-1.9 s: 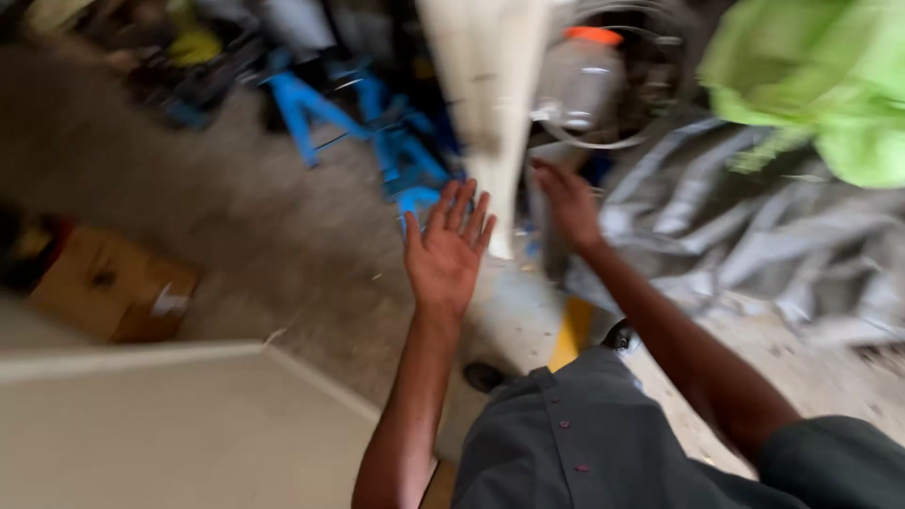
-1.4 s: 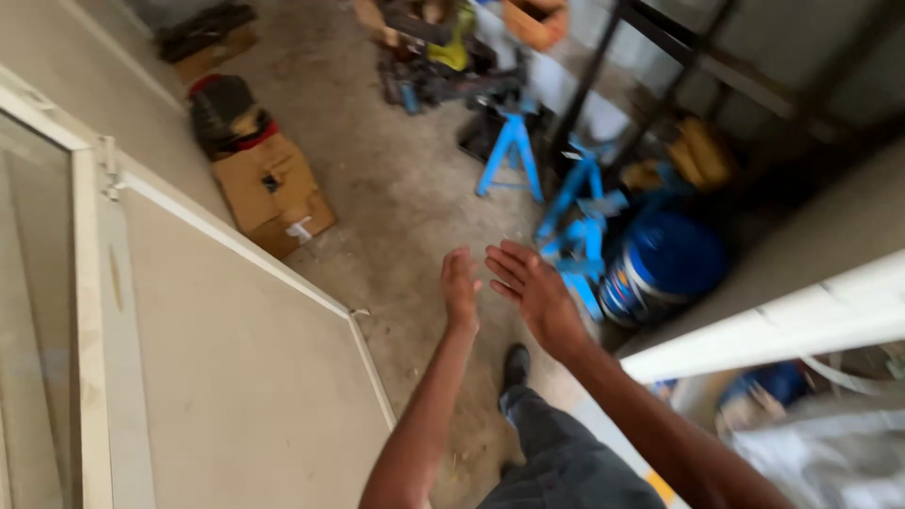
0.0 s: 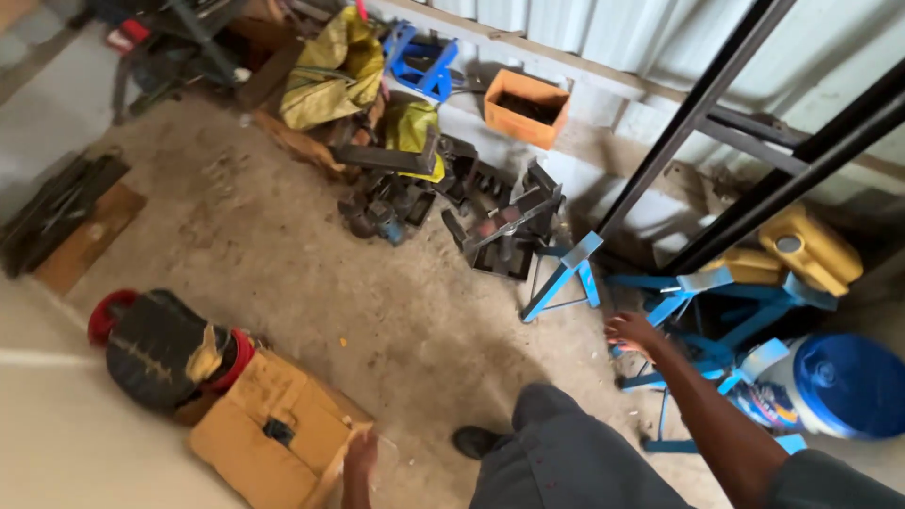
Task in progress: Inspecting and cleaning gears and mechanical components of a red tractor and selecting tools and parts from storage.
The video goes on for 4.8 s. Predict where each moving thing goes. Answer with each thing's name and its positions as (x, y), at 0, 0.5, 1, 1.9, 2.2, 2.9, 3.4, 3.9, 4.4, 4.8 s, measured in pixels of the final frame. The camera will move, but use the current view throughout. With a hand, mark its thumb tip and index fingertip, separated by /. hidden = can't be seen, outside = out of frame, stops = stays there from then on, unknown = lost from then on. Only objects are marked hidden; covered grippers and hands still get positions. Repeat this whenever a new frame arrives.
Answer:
orange open box of bolts: (526, 109) (526, 109) (526, 109) (526, 109) (526, 109) (547, 104) (545, 111) stops
left hand: (380, 426)/(368, 428) (367, 294)/(366, 291) (334, 223)/(336, 226) (368, 162)/(368, 167) (422, 169)/(420, 172) (561, 118)/(556, 119) (554, 129)/(560, 121) (552, 130)/(561, 120) (552, 131)/(558, 123) (552, 133)/(555, 127)
right hand: (610, 322)/(604, 320) (553, 275)/(552, 279) (437, 154)/(437, 157) (496, 271)/(500, 273) (534, 243)/(534, 244) (566, 134)/(579, 128) (575, 125)/(585, 123) (575, 127)/(584, 126) stops

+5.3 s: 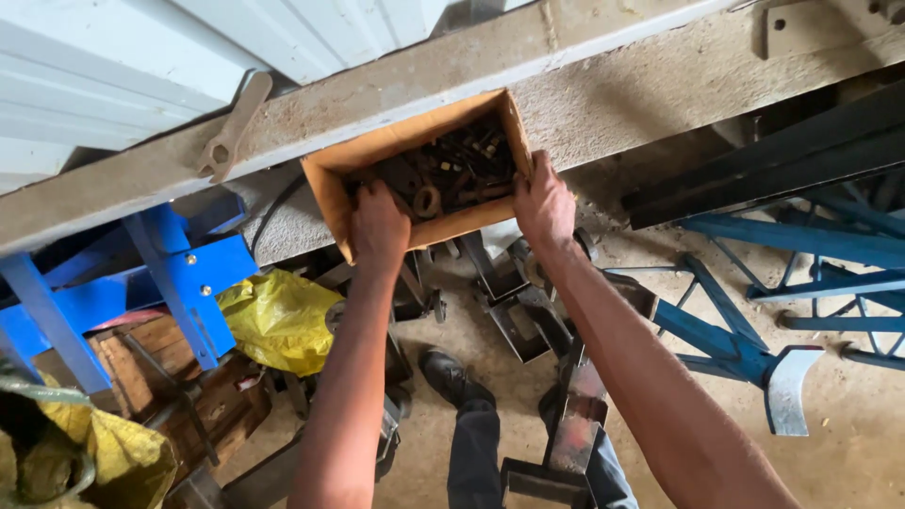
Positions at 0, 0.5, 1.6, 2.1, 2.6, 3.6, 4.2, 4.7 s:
orange open box of bolts: (420, 173) (418, 173) (411, 148) stops

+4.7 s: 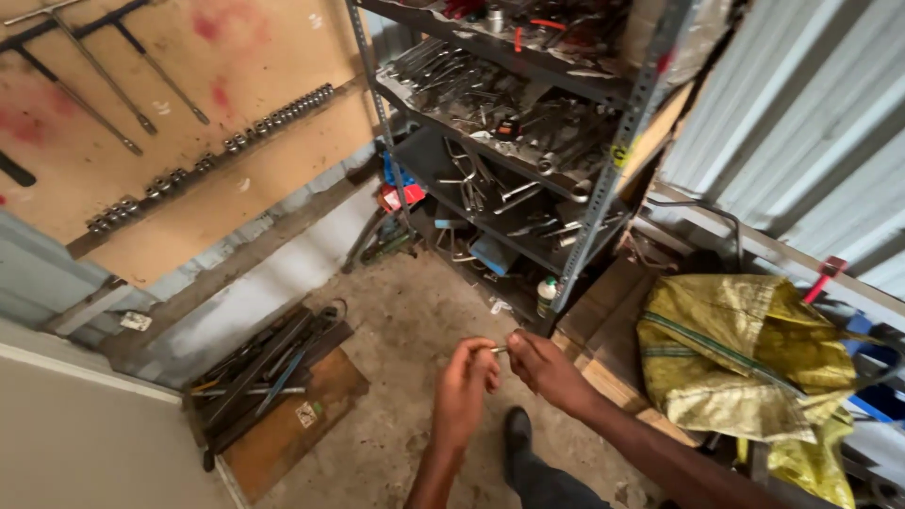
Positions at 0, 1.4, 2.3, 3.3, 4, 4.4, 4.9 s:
small metal bolt with nut: (501, 349) (488, 181) (471, 160) (486, 201) (445, 249) (392, 254) (324, 260)
left hand: (483, 350)/(492, 348) (482, 176)/(483, 188) (463, 153)/(462, 166) (483, 199)/(481, 213) (431, 239)/(428, 238) (383, 247)/(387, 262) (324, 253)/(323, 266)
right hand: (511, 339)/(514, 362) (498, 174)/(496, 194) (479, 159)/(480, 160) (487, 199)/(492, 193) (462, 251)/(457, 271) (399, 250)/(402, 259) (332, 262)/(337, 255)

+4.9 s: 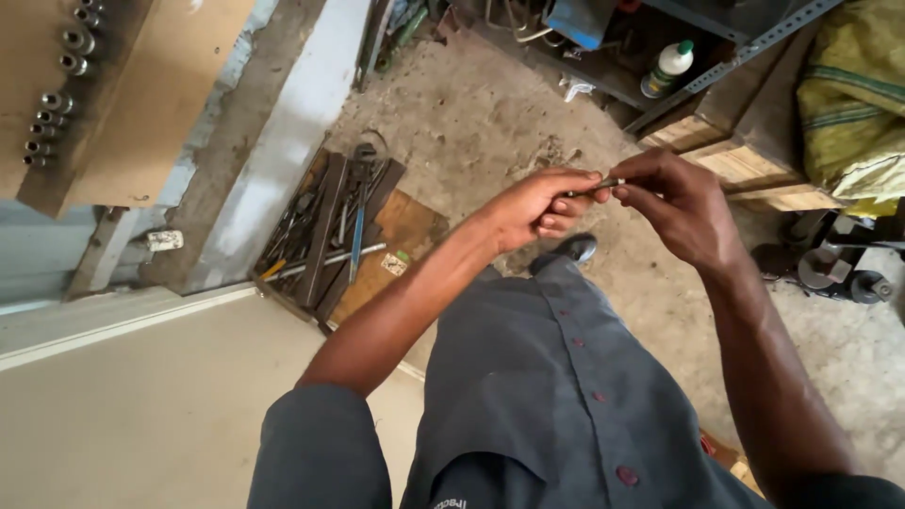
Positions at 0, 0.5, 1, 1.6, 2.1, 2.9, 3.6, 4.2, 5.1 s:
small metal bolt with nut: (597, 187) (616, 181) (633, 182) (684, 100) outside outside outside outside hidden
large yellow woven bag with green straps: (855, 99) (855, 99) (855, 99) (855, 99) (855, 99) (855, 99) (855, 99) (855, 99) (897, 94)
left hand: (593, 174)/(601, 199) (599, 178)/(604, 207) (627, 197)/(624, 188) (682, 109)/(668, 117) outside outside outside outside outside
right hand: (620, 190)/(620, 173) (628, 182)/(627, 170) (642, 166)/(625, 201) (697, 96)/(680, 124) outside/(756, 28) outside/(870, 63) outside outside outside

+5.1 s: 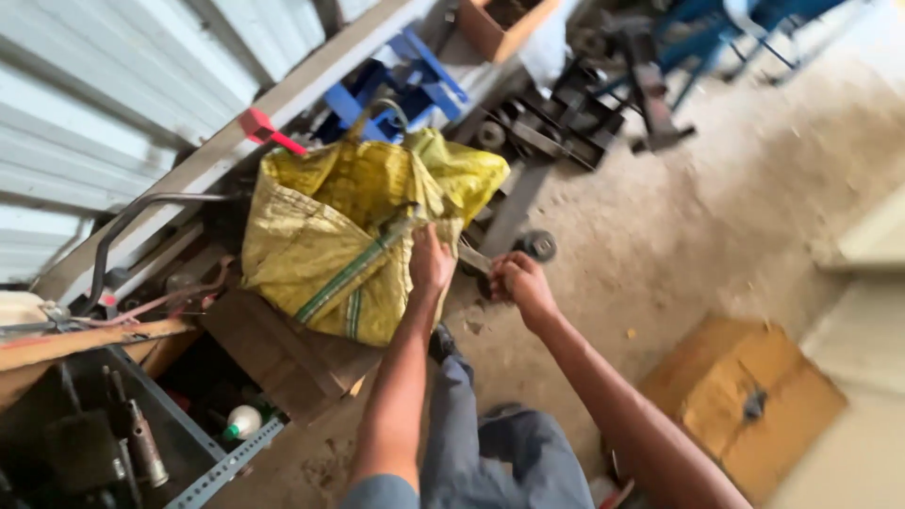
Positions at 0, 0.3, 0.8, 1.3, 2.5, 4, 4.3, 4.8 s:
large yellow woven bag with green straps: (351, 238) (347, 228) (343, 254) (330, 274) (355, 217) (380, 263) (377, 249) (383, 252)
bunch of tools with blue wrench and green screwdriver: hidden hidden (335, 291) (335, 291) hidden (305, 278) stops
left hand: (448, 245)/(434, 226) (408, 264)/(396, 252) (269, 415)/(271, 403) (244, 425)/(249, 422) (402, 239)/(399, 242) (247, 260)/(251, 254) (269, 267)/(280, 265) (285, 274)/(288, 270)
right hand: (501, 266)/(495, 263) (448, 236)/(454, 236) (398, 302)/(398, 298) (420, 360)/(412, 360) (548, 24)/(528, 33) (318, 279)/(327, 262) (296, 291)/(304, 261) (295, 292)/(305, 261)

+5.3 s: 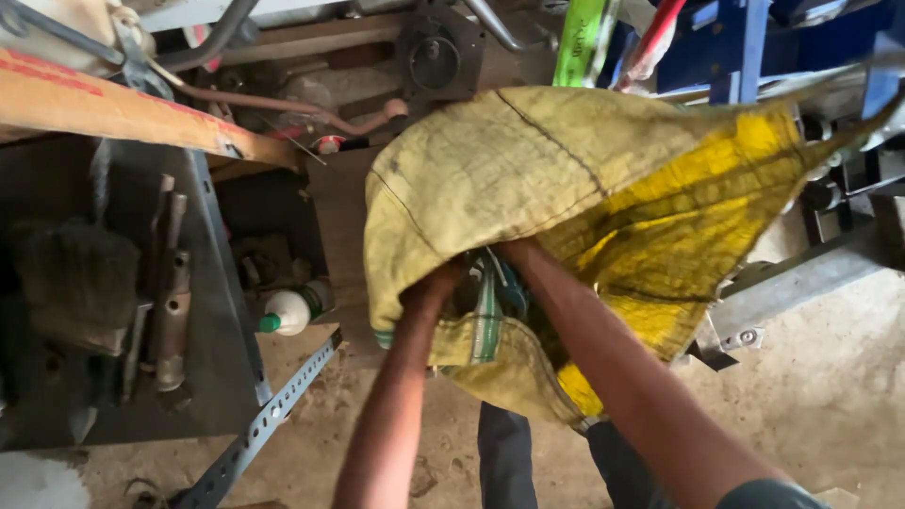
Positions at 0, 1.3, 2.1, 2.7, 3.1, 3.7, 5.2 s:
large yellow woven bag with green straps: (566, 240) (528, 238) (521, 279) stops
bunch of tools with blue wrench and green screwdriver: (506, 280) (614, 284) outside outside outside outside outside
left hand: (456, 240)/(447, 216) (486, 250)/(469, 236) unknown
right hand: (447, 219)/(468, 194) (603, 260)/(624, 236) outside unknown

